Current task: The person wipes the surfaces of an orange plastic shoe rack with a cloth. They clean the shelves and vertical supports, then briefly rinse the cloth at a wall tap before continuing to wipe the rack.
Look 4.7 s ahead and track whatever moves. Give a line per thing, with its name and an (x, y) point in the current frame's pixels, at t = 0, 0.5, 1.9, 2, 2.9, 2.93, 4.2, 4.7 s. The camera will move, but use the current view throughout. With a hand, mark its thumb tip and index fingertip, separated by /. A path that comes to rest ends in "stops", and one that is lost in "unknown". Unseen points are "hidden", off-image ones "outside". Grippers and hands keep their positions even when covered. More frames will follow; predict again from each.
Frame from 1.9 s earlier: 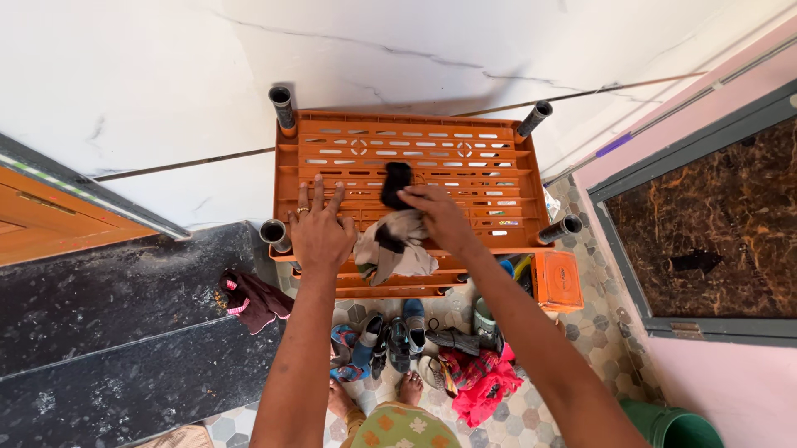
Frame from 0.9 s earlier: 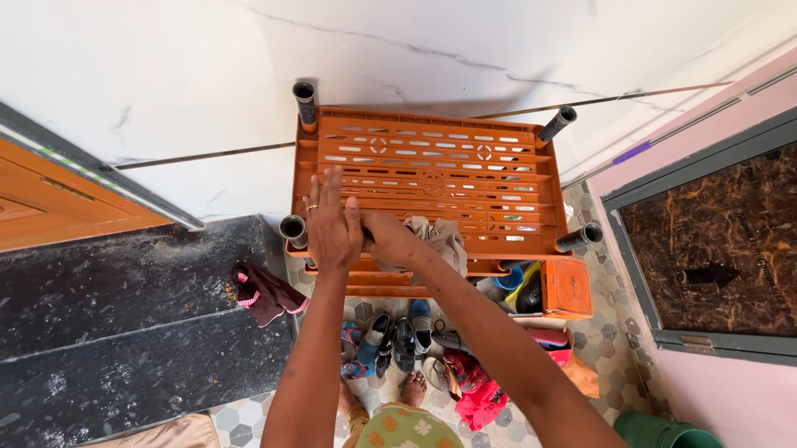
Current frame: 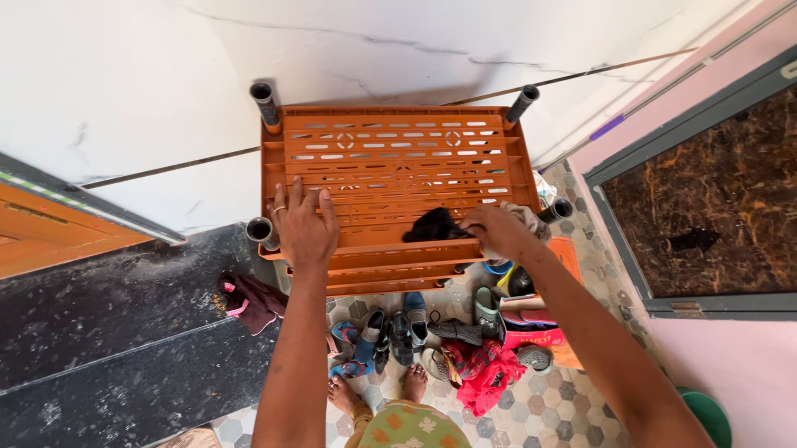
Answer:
beige and black cloth: (479, 227) (466, 177) (488, 212) (486, 213) (475, 218) (474, 219) (468, 229) (465, 231)
left hand: (326, 192)/(318, 191) (361, 207)/(343, 188) (431, 217)/(404, 170) (429, 217)/(403, 171) stops
right hand: (467, 231)/(461, 226) (458, 164)/(464, 149) (488, 169)/(498, 148) (490, 171)/(496, 151) (485, 180)/(493, 164) (486, 181)/(495, 167) (488, 207)/(497, 196) (482, 213)/(494, 198)

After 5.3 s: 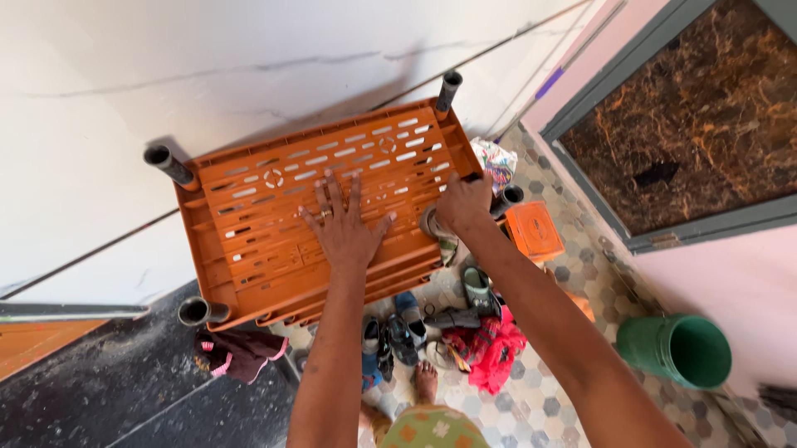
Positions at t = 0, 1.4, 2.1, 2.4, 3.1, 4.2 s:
beige and black cloth: (437, 224) (405, 201) (364, 244) (364, 253) (398, 233) (389, 239)
left hand: (393, 216)/(355, 173) (335, 210)/(324, 217) (325, 209)/(292, 186) (323, 208)/(276, 187) (315, 210)/(273, 194) (277, 215)/(269, 211)
right hand: (450, 198)/(457, 190) (401, 135)/(421, 94) (278, 209)/(252, 185) (312, 229)/(289, 198) (428, 188)/(415, 173) (317, 264)/(317, 257)

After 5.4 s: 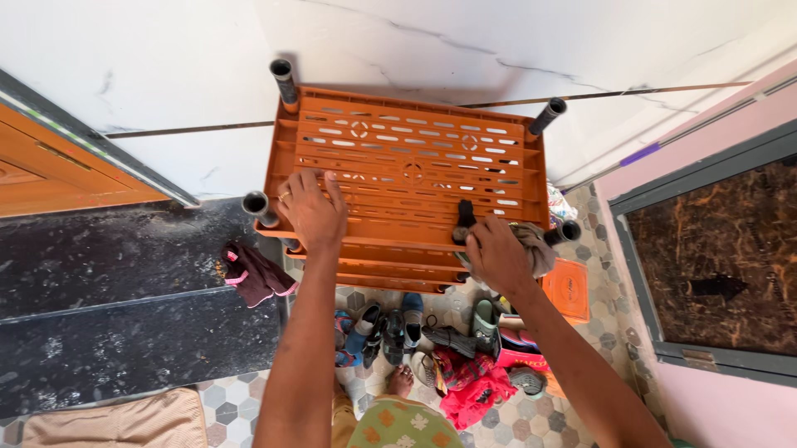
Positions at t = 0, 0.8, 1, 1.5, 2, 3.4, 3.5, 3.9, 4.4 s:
beige and black cloth: (523, 243) (351, 262) (315, 222) (329, 238) (317, 244) (407, 243) (404, 240) (406, 252) (468, 252)
left hand: (329, 175)/(320, 177) (267, 205)/(254, 187) (283, 193)/(272, 180) (297, 201)/(281, 180) (294, 200)/(279, 184) (281, 203)/(275, 192) (341, 221)/(343, 202) (362, 231)/(349, 227) (362, 224)/(346, 226)
right hand: (472, 236)/(475, 235) (396, 197)/(393, 190) (340, 176)/(340, 159) (315, 199)/(309, 180) (311, 220)/(312, 186) (387, 256)/(402, 201) (378, 254)/(380, 205) (403, 248)/(406, 219) (484, 248)/(503, 218)

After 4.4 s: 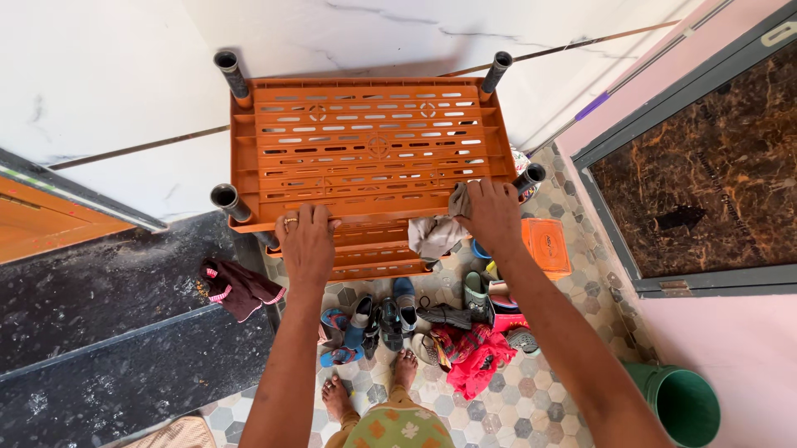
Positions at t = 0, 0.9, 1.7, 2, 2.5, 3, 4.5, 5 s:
beige and black cloth: (442, 227) (514, 216) (505, 203) (506, 191) (563, 152) (472, 168) (485, 201) (476, 177)
left hand: (337, 215)/(322, 220) (411, 218)/(418, 205) (406, 212)/(415, 205) (404, 212)/(415, 205) (429, 232)/(416, 191) (432, 247)/(420, 184) (434, 233)/(416, 186) (431, 237)/(417, 187)
right hand: (456, 220)/(469, 188) (522, 204)/(516, 159) (516, 150)/(530, 163) (534, 150)/(541, 154) (615, 136)/(626, 116) (469, 119)/(491, 99) (452, 181)/(437, 167) (449, 131)/(465, 102)

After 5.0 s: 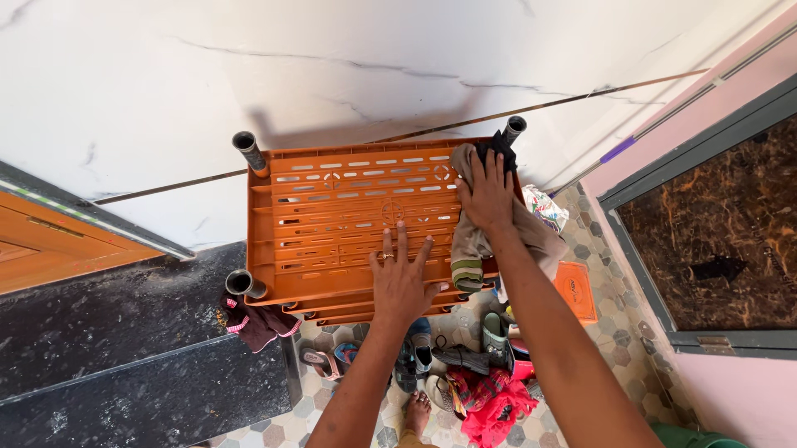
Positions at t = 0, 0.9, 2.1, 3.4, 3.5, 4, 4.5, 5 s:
beige and black cloth: (488, 224) (506, 233) (383, 189) (460, 230) (453, 230) (368, 197) (433, 231) (457, 237)
left hand: (444, 287)/(429, 236) (439, 270)/(414, 234) (387, 251)/(357, 212) (396, 247)/(361, 202) (396, 247)/(360, 201) (392, 247)/(356, 208) (396, 246)/(362, 198) (394, 245)/(360, 197)
right hand: (459, 179)/(474, 150) (550, 221)/(537, 209) (300, 173)/(292, 146) (461, 166)/(461, 154) (442, 169)/(443, 156) (289, 185)/(278, 167) (403, 180)/(393, 155) (470, 223)/(473, 192)

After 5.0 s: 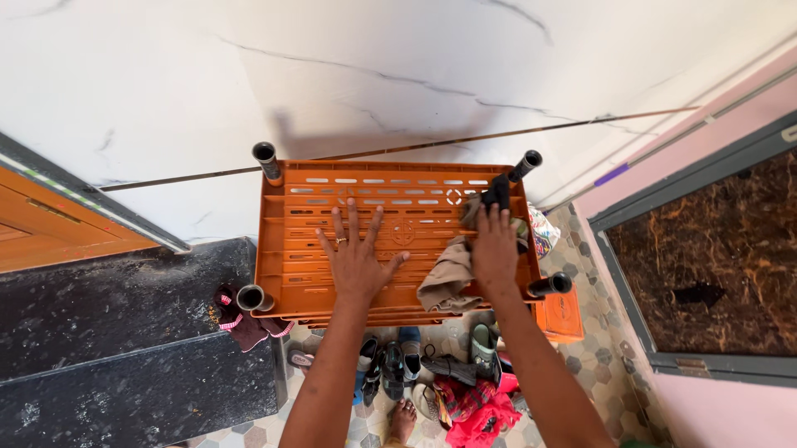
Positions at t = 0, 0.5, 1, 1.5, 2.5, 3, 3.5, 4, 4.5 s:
beige and black cloth: (467, 249) (438, 266) (562, 279) (508, 303) (394, 265) (390, 234) (382, 215) (402, 215) (421, 206)
left hand: (410, 255)/(380, 206) (402, 253)/(376, 206) (379, 281)/(374, 229) (351, 249)/(357, 238) (325, 257)/(334, 247) (326, 239)/(322, 244) (337, 220)/(328, 226) (329, 220)/(323, 228) (324, 219)/(318, 225)
right hand: (480, 235)/(485, 205) (455, 264)/(436, 244) (627, 291)/(626, 256) (550, 288)/(542, 261) (409, 251)/(400, 235) (398, 165)/(397, 160) (306, 136)/(304, 109) (349, 170)/(348, 139) (386, 158)/(386, 139)

